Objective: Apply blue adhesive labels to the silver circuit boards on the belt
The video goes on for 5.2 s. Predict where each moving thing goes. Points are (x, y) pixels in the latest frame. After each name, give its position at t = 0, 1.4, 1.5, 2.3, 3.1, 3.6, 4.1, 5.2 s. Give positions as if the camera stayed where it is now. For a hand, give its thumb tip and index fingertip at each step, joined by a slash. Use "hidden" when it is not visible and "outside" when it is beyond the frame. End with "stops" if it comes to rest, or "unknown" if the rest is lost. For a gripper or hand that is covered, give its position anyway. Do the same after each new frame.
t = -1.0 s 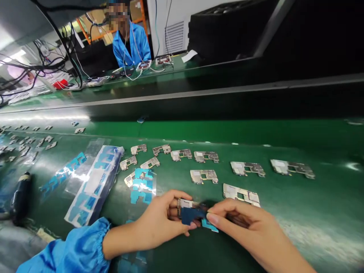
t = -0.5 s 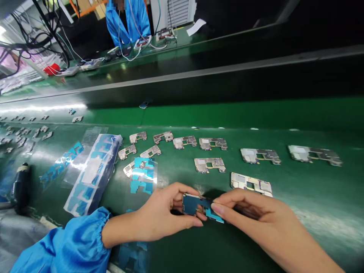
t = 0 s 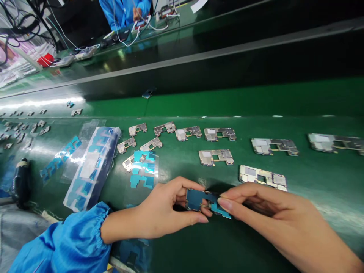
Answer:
left hand: (213, 226)/(202, 193) (213, 224)/(201, 193) (212, 222)/(201, 192) (210, 221)/(204, 194) (200, 195)/(201, 196) (197, 195)/(200, 196) (205, 195)/(201, 195) (202, 188)/(187, 189)
right hand: (215, 200)/(219, 207) (214, 197)/(218, 207) (216, 195)/(218, 207) (217, 195)/(218, 207) (217, 199)/(218, 213) (215, 198)/(218, 211) (217, 196)/(220, 210) (200, 205)/(199, 181)

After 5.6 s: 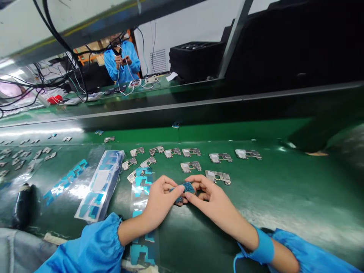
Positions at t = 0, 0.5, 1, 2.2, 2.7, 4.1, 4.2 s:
silver circuit board: (183, 192) (182, 191) (216, 150) (248, 128) stops
blue adhesive label: (184, 190) (183, 188) (215, 147) (248, 128) stops
silver circuit board: (191, 167) (191, 167) (191, 167) (191, 167) (191, 167) (190, 167) (192, 176)
blue adhesive label: hidden hidden hidden hidden hidden (224, 159) (219, 166)
clear sheet of blue labels: (142, 209) (142, 209) (142, 209) (150, 207) (155, 211) (170, 218) (170, 218)
left hand: (190, 185)/(176, 188) (185, 182)/(177, 188) (149, 200)/(156, 190) outside/(146, 222) (151, 223)/(153, 198) (190, 176)/(187, 167) (191, 185)/(189, 172)
right hand: (184, 192)/(185, 183) (182, 194)/(180, 181) (218, 143)/(222, 138) (159, 249)/(150, 227) (162, 217)/(158, 203) (235, 161)/(234, 172) (230, 166)/(226, 172)

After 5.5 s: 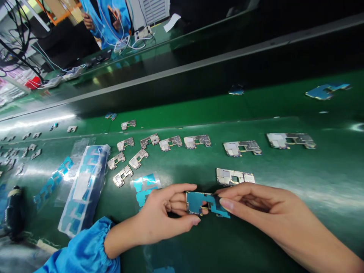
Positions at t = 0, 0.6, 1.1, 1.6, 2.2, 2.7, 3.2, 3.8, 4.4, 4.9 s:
silver circuit board: (204, 204) (204, 205) (204, 205) (204, 203) (205, 204) (209, 206) (210, 209) (199, 215) (192, 225) (222, 191)
blue adhesive label: (206, 203) (207, 204) (207, 204) (206, 202) (207, 204) (209, 206) (211, 209) (199, 213) (192, 223) (223, 186)
left hand: (203, 227)/(198, 188) (202, 228)/(199, 191) (203, 227)/(200, 192) (199, 215)/(199, 192) (198, 202)/(202, 195) (199, 206)/(205, 199) (199, 208)/(204, 200) (195, 209)/(188, 197) (193, 212)/(188, 208) (173, 204)/(189, 187)
right hand: (217, 198)/(217, 203) (216, 201)/(217, 203) (217, 200)/(216, 204) (215, 199)/(215, 203) (214, 199)/(213, 206) (221, 200)/(220, 211) (221, 200)/(225, 208) (204, 217)/(195, 191) (198, 230)/(191, 192) (234, 199)/(231, 165)

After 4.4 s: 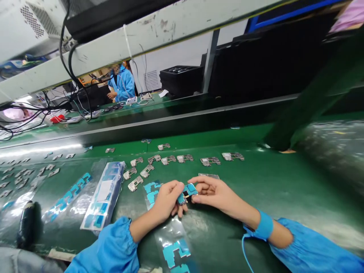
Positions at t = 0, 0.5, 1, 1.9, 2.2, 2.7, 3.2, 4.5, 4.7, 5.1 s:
silver circuit board: (187, 193) (199, 172) (210, 135) stops
blue adhesive label: (187, 192) (199, 170) (210, 134) stops
silver circuit board: (164, 146) (164, 146) (164, 146) (158, 168) (156, 169) (176, 181) (175, 184) (192, 200) stops
blue adhesive label: hidden hidden hidden hidden hidden (181, 193) (187, 198) (190, 196) stops
clear sheet of blue labels: (168, 231) (168, 231) (168, 231) (168, 231) (168, 231) (187, 220) (194, 223) stops
left hand: (187, 183)/(185, 194) (176, 182)/(185, 183) (181, 188)/(187, 200) (157, 164)/(152, 162) (157, 167)/(152, 165) (185, 207)/(175, 179) (179, 193)/(174, 185) (191, 209)/(192, 191) stops
right hand: (191, 199)/(187, 185) (204, 175)/(205, 166) (204, 132)/(205, 127) (168, 173)/(165, 162) (165, 205)/(159, 197) (187, 196)/(182, 194) (198, 196)/(195, 197) (192, 192)/(200, 199) stops

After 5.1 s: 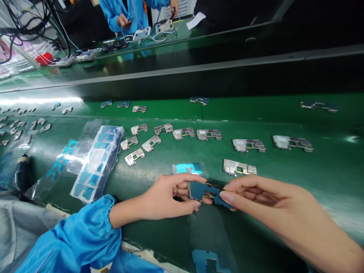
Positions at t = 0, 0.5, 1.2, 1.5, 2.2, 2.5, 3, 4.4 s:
silver circuit board: (207, 193) (206, 193) (206, 193) (207, 193) (210, 191) (214, 190) (215, 192) (193, 196)
blue adhesive label: (209, 193) (207, 193) (207, 192) (208, 192) (209, 191) (211, 190) (215, 192) (193, 195)
left hand: (202, 208)/(206, 180) (203, 210)/(208, 181) (204, 211)/(208, 183) (206, 213)/(207, 184) (204, 209)/(209, 186) (208, 205)/(214, 186) (201, 191)/(208, 187) (204, 188)/(187, 186)
right hand: (219, 192)/(223, 197) (214, 192)/(221, 197) (214, 190)/(219, 197) (213, 189)/(217, 198) (215, 189)/(217, 196) (214, 189)/(215, 196) (215, 192)/(219, 202) (191, 199)/(202, 198)

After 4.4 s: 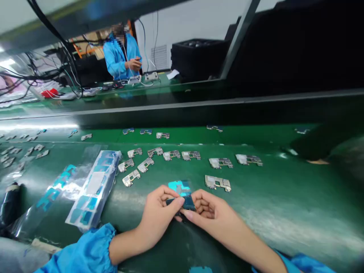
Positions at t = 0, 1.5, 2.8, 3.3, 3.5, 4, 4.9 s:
silver circuit board: (182, 204) (229, 125) stops
blue adhesive label: (182, 203) (229, 124) stops
silver circuit board: (163, 136) (175, 130) (189, 200) (187, 197) (191, 199) stops
blue adhesive label: hidden hidden (200, 192) (195, 199) (193, 202) stops
left hand: (190, 198)/(179, 200) (174, 198)/(154, 166) (193, 209)/(191, 200) (195, 215)/(187, 196) (196, 219)/(189, 198) (198, 220)/(188, 201) (198, 221)/(187, 201)
right hand: (182, 209)/(192, 210) (175, 141)/(177, 140) (208, 199)/(212, 200) (199, 202)/(207, 206) (200, 204)/(204, 207) (198, 200)/(202, 207) (198, 200)/(201, 206)

